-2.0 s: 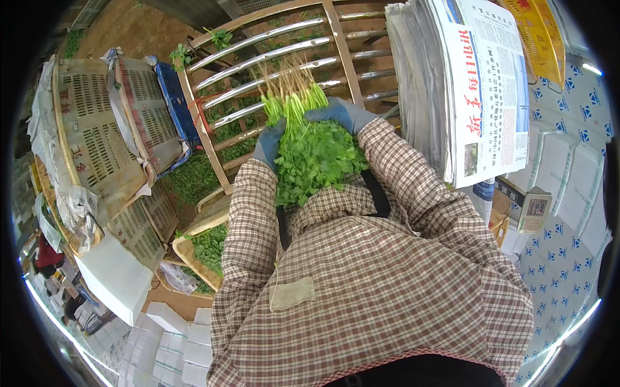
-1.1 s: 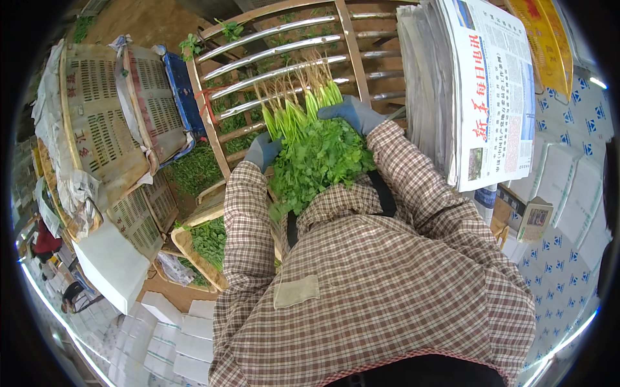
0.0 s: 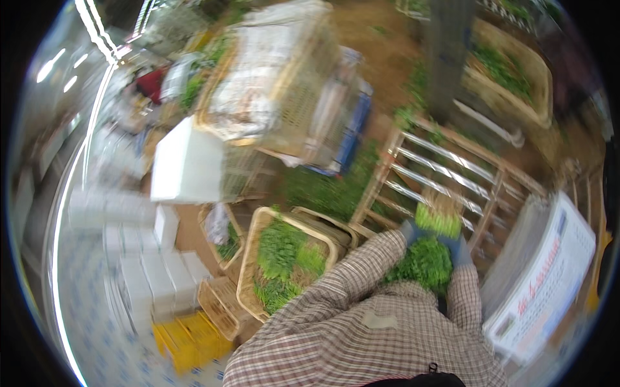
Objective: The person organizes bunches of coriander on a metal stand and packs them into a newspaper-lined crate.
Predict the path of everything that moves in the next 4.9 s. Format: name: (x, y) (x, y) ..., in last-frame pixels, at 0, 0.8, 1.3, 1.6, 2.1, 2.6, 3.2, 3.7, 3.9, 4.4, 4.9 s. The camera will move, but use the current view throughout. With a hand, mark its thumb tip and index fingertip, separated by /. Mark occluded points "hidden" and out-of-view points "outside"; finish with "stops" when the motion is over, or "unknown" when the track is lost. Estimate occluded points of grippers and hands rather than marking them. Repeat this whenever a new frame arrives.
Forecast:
bunch of coriander with roots: (431, 242) (419, 268) (405, 318) (396, 343) (420, 324) (488, 291) (460, 316) (462, 323) (466, 322) (468, 322) (466, 317)
left hand: (432, 227)/(432, 222) (431, 260)/(438, 250) (415, 311)/(421, 306) (402, 347)/(410, 342) (421, 322)/(426, 322) (488, 289)/(494, 282) (468, 317)/(467, 309) (470, 325)/(468, 318) (469, 324)/(468, 317) (471, 322)/(480, 320) (469, 317)/(477, 315)
right hand: (440, 233)/(442, 221) (410, 279)/(418, 266) (390, 337)/(408, 325) (399, 350)/(407, 347) (425, 333)/(429, 330) (490, 312)/(502, 308) (469, 323)/(464, 324) (471, 330)/(467, 336) (474, 329)/(479, 335) (467, 326)/(471, 330) (464, 322)/(470, 327)

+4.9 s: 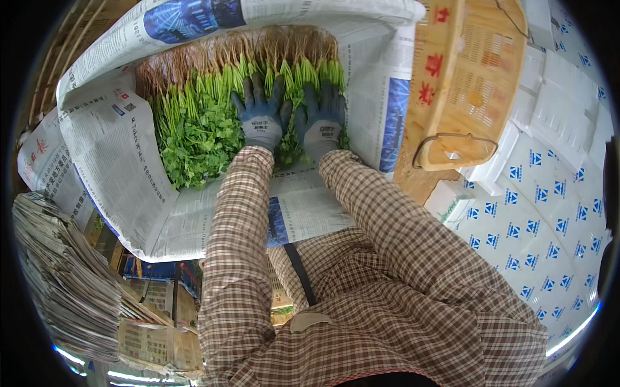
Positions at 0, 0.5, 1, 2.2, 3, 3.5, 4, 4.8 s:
bunch of coriander with roots: (295, 97) (300, 96) (314, 108) (314, 108) (314, 108) (314, 108) hidden hidden
left hand: (289, 100)/(282, 76) (291, 112)/(278, 83) (195, 115)/(163, 119) (155, 197)/(140, 188) (276, 286)/(275, 287) (260, 282)/(257, 284) (283, 298)/(286, 292) (317, 322)/(316, 318)
right hand: (301, 110)/(312, 85) (306, 111)/(319, 87) (270, 115)/(272, 85) (372, 147)/(375, 144) (384, 184)/(411, 157) (278, 212)/(277, 195) (286, 231)/(293, 214) (252, 338)/(245, 331)

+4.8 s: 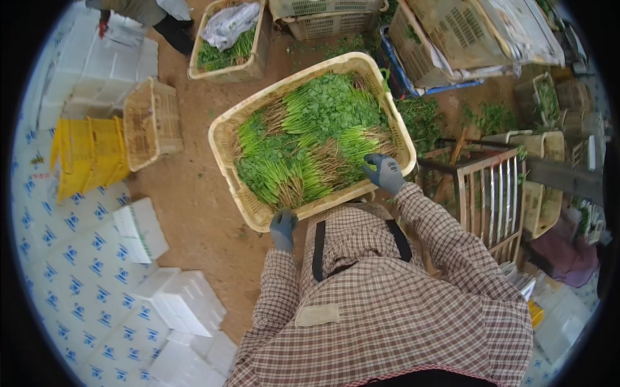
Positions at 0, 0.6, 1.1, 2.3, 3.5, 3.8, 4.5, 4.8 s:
bunch of coriander with roots: (341, 143) (315, 129) (316, 126) (307, 119) (310, 114) (311, 114) (338, 117) (325, 119)
left hand: (287, 209)/(291, 212) (299, 142)/(310, 145) (296, 143)/(301, 152) (295, 118)/(288, 125) (304, 119)/(296, 120) (309, 115)/(303, 118) (318, 115)/(299, 110) (284, 124)/(296, 112)
right hand: (364, 166)/(367, 157) (284, 111)/(281, 99) (289, 112)/(281, 95) (295, 118)/(281, 99) (298, 119)/(284, 103) (300, 115)/(285, 104) (322, 121)/(301, 105) (315, 120)/(295, 89)

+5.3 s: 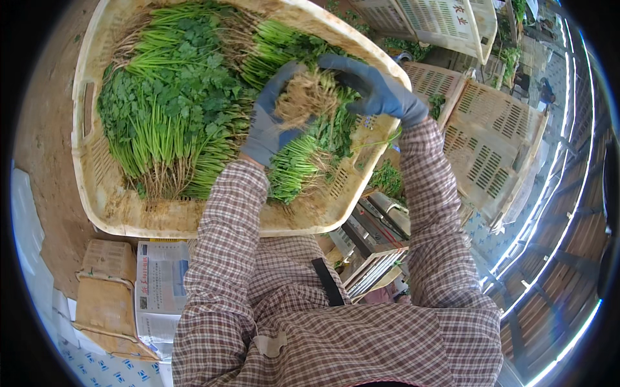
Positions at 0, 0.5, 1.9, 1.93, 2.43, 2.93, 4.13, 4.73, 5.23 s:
bunch of coriander with roots: (312, 104) (291, 81) (288, 75) (288, 75) (295, 73) (288, 76) (307, 80) (299, 78) (293, 78)
left hand: (290, 87)/(299, 68) (247, 72)/(281, 78) (281, 68)/(277, 56) (276, 66)/(277, 56) (247, 57)/(281, 62) (275, 59)/(279, 54) (244, 56)/(280, 61) (248, 65)/(267, 61) (251, 92)/(261, 71)
right hand: (342, 105)/(323, 62) (310, 55)/(308, 40) (294, 99)/(297, 38) (294, 98)/(297, 37) (318, 64)/(316, 42) (295, 88)/(298, 40) (326, 52)/(323, 41) (312, 55)/(314, 37) (304, 54)/(317, 39)

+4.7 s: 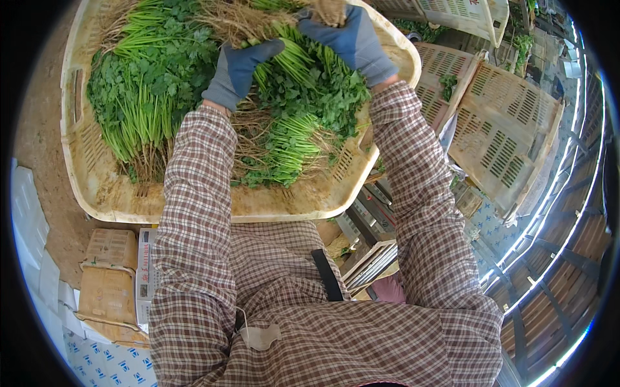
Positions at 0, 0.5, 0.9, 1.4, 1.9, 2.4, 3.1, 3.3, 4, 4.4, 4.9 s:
bunch of coriander with roots: (295, 53) (288, 53) (288, 58) (307, 62) (305, 91) (299, 95) (293, 101) (294, 100) (295, 104) (319, 111) (314, 109)
left hand: (243, 44)/(264, 39) (246, 71)/(255, 48) (248, 79)/(263, 57) (249, 70)/(264, 56) (287, 70)/(295, 54) (285, 61)/(286, 51) (280, 47)/(263, 37) (277, 67)/(271, 36) (298, 64)/(290, 47) (303, 63)/(292, 51) (300, 94)/(298, 69)
right hand: (305, 24)/(306, 7) (297, 26)/(313, 12) (295, 32)/(300, 17) (371, 30)/(375, 20) (343, 67)/(351, 52) (325, 66)/(323, 56) (321, 79)/(324, 65) (310, 71)/(302, 66) (309, 78)/(307, 65) (356, 88)/(357, 77) (331, 92)/(331, 77)

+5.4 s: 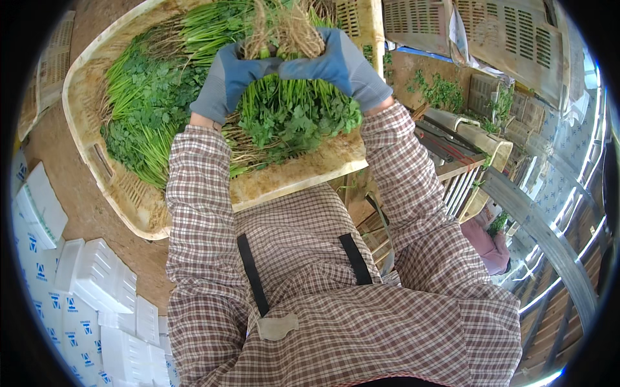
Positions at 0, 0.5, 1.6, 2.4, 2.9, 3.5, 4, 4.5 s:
bunch of coriander with roots: (289, 82) (288, 80) (296, 79) (309, 78) (306, 103) (281, 92) (304, 103) (301, 120)
left hand: (267, 60)/(252, 46) (261, 54)/(251, 36) (279, 58)/(276, 45) (83, 132)/(86, 118) (299, 46)/(297, 28) (256, 40)/(263, 32) (319, 122)/(296, 75) (312, 124)/(299, 98)
right hand: (283, 59)/(285, 40) (284, 55)/(288, 36) (302, 53)/(301, 41) (336, 66)/(338, 49) (282, 86)/(289, 70) (262, 81)/(273, 67) (305, 65)/(301, 51) (345, 49)/(325, 55)

